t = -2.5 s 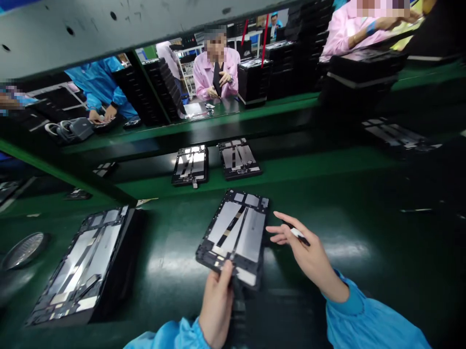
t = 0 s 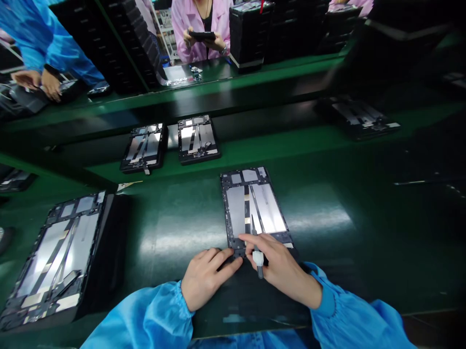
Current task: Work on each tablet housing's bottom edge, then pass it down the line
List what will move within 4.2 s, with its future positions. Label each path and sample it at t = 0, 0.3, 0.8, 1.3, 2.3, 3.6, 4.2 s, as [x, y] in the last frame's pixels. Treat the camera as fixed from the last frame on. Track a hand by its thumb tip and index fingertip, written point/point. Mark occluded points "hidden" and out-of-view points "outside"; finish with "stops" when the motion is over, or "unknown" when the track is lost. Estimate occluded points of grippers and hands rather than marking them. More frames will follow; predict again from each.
black tweezers with white tape: [258, 256] [259, 257] [278, 268] [286, 269] [248, 269] [257, 226] [276, 231]
left hand: [229, 266]/[240, 258] [229, 266]/[243, 257] [230, 265]/[244, 256] [227, 266]/[239, 259] [224, 305]/[235, 298] [231, 267]/[239, 259] [228, 265]/[242, 257]
right hand: [254, 254]/[237, 239] [257, 252]/[239, 238] [261, 263]/[254, 260] [266, 265]/[257, 259] [233, 277]/[238, 281] [241, 236]/[247, 238] [258, 236]/[263, 241]

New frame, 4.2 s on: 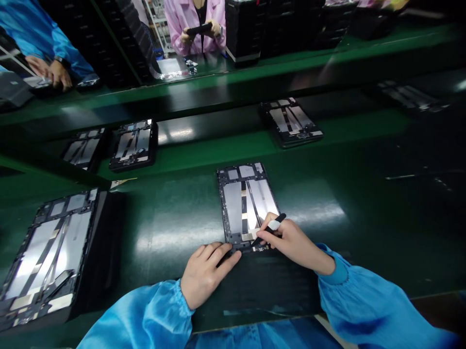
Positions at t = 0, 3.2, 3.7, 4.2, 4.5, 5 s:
open tablet housing: [247, 206] [43, 264] stops
open tablet housing: [293, 122] [293, 122] [293, 122] [293, 122] [293, 122] [224, 127]
black tweezers with white tape: [273, 226] hidden [276, 202] [289, 205] [272, 221] [246, 144]
left hand: [225, 261]/[239, 252] outside unknown

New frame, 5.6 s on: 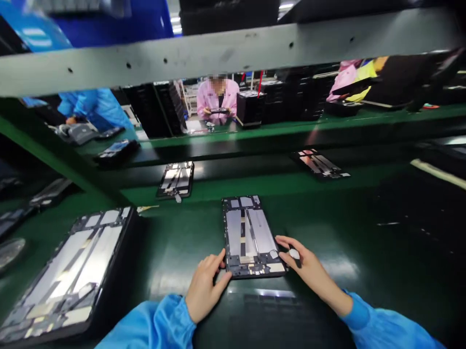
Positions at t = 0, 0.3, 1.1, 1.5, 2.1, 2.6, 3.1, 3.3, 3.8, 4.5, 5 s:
open tablet housing: [251, 236] [242, 234] [243, 230] [246, 231] stops
black tweezers with white tape: [294, 254] [285, 260] [260, 274] [253, 275] [253, 274] [271, 282] [276, 286] [271, 288] [273, 295] [274, 258] [254, 242]
left hand: [229, 274]/[228, 251] [234, 264]/[235, 251] [239, 275]/[240, 276] [230, 280]/[238, 272] [229, 282]/[239, 275] [231, 283]/[240, 274] [225, 284]/[237, 277] [227, 283]/[237, 276] [232, 336]/[241, 327] [234, 321]/[244, 311] [232, 281]/[234, 280]
right hand: [282, 253]/[278, 240] [267, 256]/[263, 243] [247, 270]/[239, 262] [251, 272]/[236, 261] [249, 267]/[237, 261] [255, 277]/[249, 276] [259, 281]/[251, 278] [254, 285]/[247, 282] [254, 300]/[257, 305] [253, 263]/[259, 270] [238, 252]/[246, 255]

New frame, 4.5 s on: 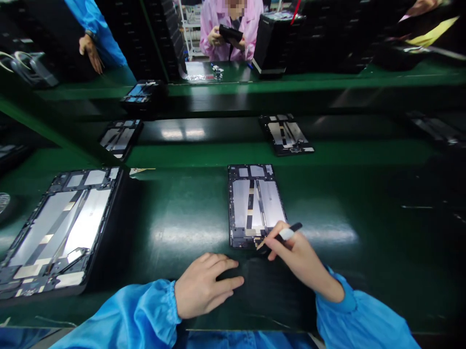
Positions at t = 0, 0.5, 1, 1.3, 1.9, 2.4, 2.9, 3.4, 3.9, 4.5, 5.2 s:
open tablet housing: [257, 206] [255, 204] [255, 204] [255, 205] [255, 205] [252, 205] [252, 205] [250, 206] [251, 205] [251, 207] [249, 131]
open tablet housing: [287, 134] [287, 134] [287, 134] [287, 134] [287, 134] [287, 134] [287, 134] [287, 134] [287, 134] [287, 134] [226, 125]
black tweezers with white tape: [285, 234] [262, 215] [262, 216] [262, 217] [262, 216] [278, 221] [280, 220] [278, 222] [279, 221] [309, 213] [297, 204]
left hand: [234, 285]/[244, 277] [234, 250]/[236, 249] [234, 249]/[237, 248] [233, 249]/[237, 248] [231, 250]/[240, 246] [229, 249]/[242, 244] [228, 248]/[243, 243] [229, 248]/[244, 243] [239, 251]/[250, 242] [238, 232]/[234, 210] [223, 131]/[217, 129]
right hand: [260, 237]/[264, 243] [243, 224]/[252, 227] [244, 225]/[251, 226] [244, 224]/[251, 227] [244, 224]/[250, 227] [261, 224]/[264, 232] [261, 224]/[264, 230] [261, 226]/[264, 231] [262, 224]/[268, 232] [307, 203]/[302, 209] [287, 196]/[275, 198]

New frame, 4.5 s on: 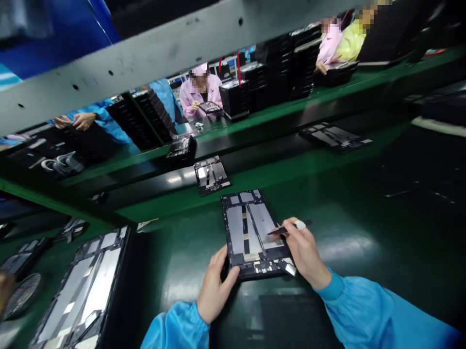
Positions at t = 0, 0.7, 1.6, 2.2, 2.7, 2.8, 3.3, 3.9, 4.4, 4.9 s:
open tablet housing: [254, 234] [235, 164] stops
open tablet housing: [212, 175] [206, 171] [241, 226] [250, 236] [245, 233] [245, 234] [246, 233] [250, 238] [251, 238] [250, 241]
black tweezers with white tape: [290, 228] [282, 221] [290, 218] [300, 257] [282, 340] [279, 289] [264, 269] [261, 268] stops
left hand: [236, 262]/[231, 241] [209, 173]/[205, 172] [214, 231]/[213, 229] [239, 280]/[236, 257] [245, 274]/[248, 274] [245, 275]/[249, 275] [247, 273]/[251, 276] [243, 277]/[250, 274] [245, 282]/[245, 277] [243, 284]/[246, 277]
right hand: [282, 220]/[285, 225] [269, 216]/[263, 220] [282, 208]/[275, 199] [293, 264]/[281, 235] [276, 338]/[257, 332] [266, 284]/[253, 279] [254, 270]/[247, 263] [256, 272]/[244, 265] unknown

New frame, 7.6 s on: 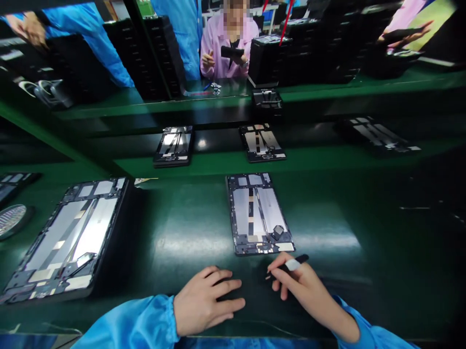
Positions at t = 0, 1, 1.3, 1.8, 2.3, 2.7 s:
black tweezers with white tape: [291, 265] [283, 251] [266, 223] [263, 223] [264, 223] [274, 222]
left hand: [237, 313]/[246, 302] [240, 312]/[251, 303] [237, 261]/[242, 256] [235, 259]/[242, 253] stops
right hand: [269, 267]/[269, 272] [262, 254]/[267, 262] [248, 230]/[256, 232] [247, 231]/[254, 234] [248, 231]/[255, 235] [257, 227]/[261, 232]

